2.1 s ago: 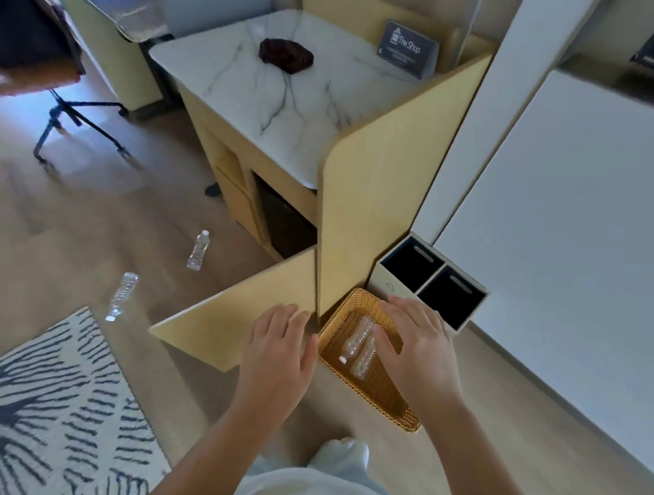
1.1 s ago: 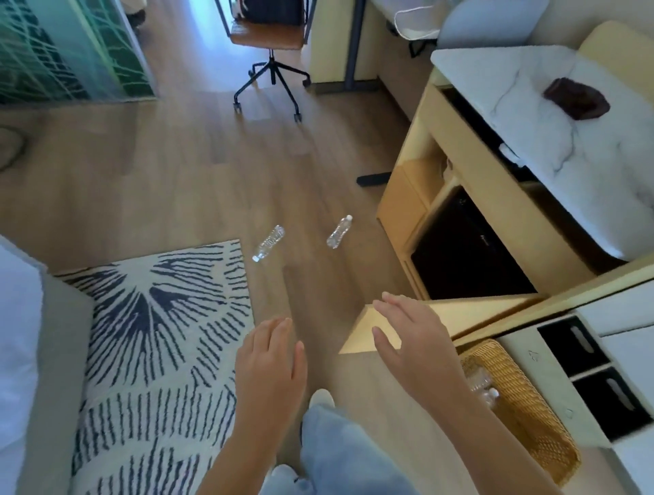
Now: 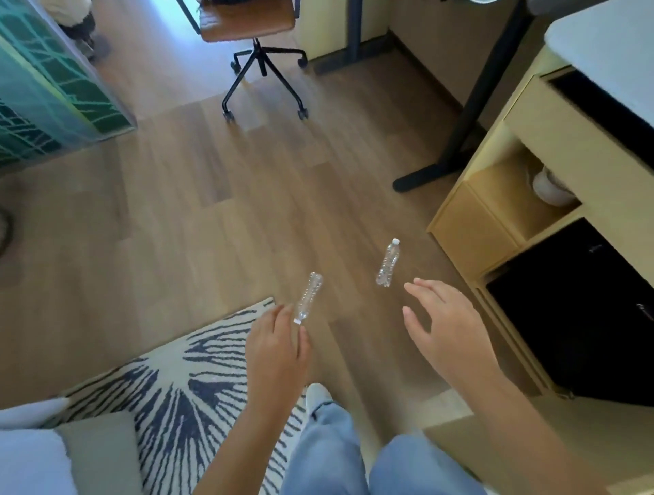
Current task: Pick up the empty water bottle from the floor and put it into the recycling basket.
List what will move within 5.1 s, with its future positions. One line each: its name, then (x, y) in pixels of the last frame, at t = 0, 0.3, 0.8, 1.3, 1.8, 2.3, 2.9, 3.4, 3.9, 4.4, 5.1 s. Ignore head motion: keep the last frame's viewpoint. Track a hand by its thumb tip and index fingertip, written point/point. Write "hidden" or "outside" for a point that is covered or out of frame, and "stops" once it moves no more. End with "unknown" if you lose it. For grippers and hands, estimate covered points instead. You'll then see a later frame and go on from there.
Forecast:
clear empty plastic bottle with white cap: (309, 297) (309, 297) (309, 297) (309, 297) (310, 294) (310, 293) (312, 267) (334, 194) (385, 141) (311, 163) (506, 404)
clear empty plastic bottle with white cap: (388, 262) (388, 262) (388, 262) (388, 262) (386, 263) (370, 263) (365, 232) (411, 157) (494, 94) (434, 130) outside
left hand: (301, 325)/(292, 311) (312, 263)/(307, 257) (323, 282)/(315, 271) (317, 294)/(308, 282) (315, 295)/(307, 278) (318, 288)/(308, 272) (319, 254)/(303, 240) (344, 173)/(319, 150) (405, 109)/(376, 70) (333, 125)/(320, 77) (610, 436)/(613, 300)
right hand: (408, 309)/(408, 288) (379, 258)/(381, 248) (373, 268)/(375, 261) (378, 273)/(384, 264) (372, 274)/(388, 264) (362, 279)/(373, 264) (358, 254)/(370, 234) (397, 181)/(424, 151) (477, 130)/(525, 78) (383, 181)/(449, 112) outside

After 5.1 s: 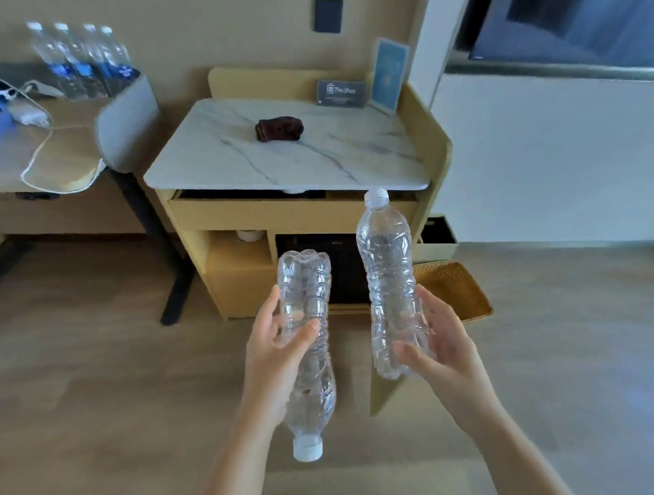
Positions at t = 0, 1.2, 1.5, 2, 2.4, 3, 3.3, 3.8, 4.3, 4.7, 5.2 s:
clear empty plastic bottle with white cap: (307, 352) (617, 224) (577, 211) (557, 216) (509, 247) (451, 293) (438, 300) (435, 300) (435, 302) stops
clear empty plastic bottle with white cap: (389, 288) outside outside (595, 182) (527, 226) (466, 274) (454, 291) (448, 294) (446, 300) stops
left hand: (321, 321)/(281, 281) (641, 208)/(603, 185) (589, 191)/(556, 179) (555, 201)/(532, 193) (509, 232)/(483, 232) (454, 282)/(436, 278) (441, 288)/(426, 283) (439, 290)/(425, 285) (440, 292)/(426, 286) (437, 296)/(423, 290) (436, 298)/(421, 291)
right hand: (392, 351)/(409, 288) outside outside (604, 201)/(602, 183) (535, 238)/(529, 227) (471, 283)/(469, 273) (459, 299)/(457, 289) (451, 303)/(451, 291) (448, 309)/(448, 297) stops

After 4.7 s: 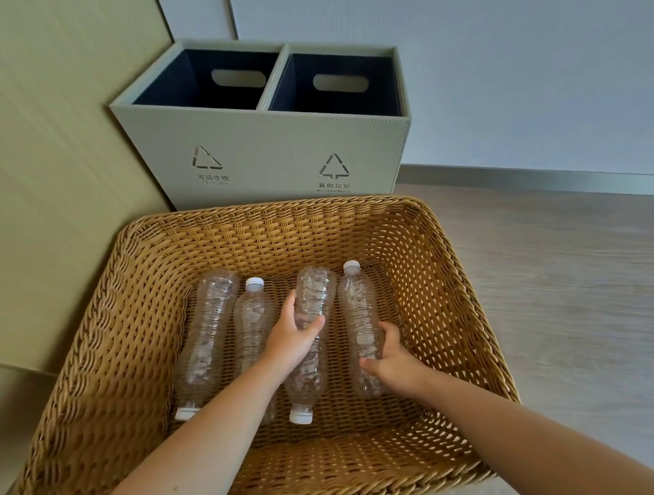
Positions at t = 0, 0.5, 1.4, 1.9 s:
left hand: (324, 311)/(294, 286) (321, 319)/(285, 289) (305, 338)/(284, 302) (265, 330)/(262, 305)
right hand: (357, 361)/(374, 315) (356, 371)/(374, 325) (349, 347)/(357, 302) (340, 330)/(341, 295)

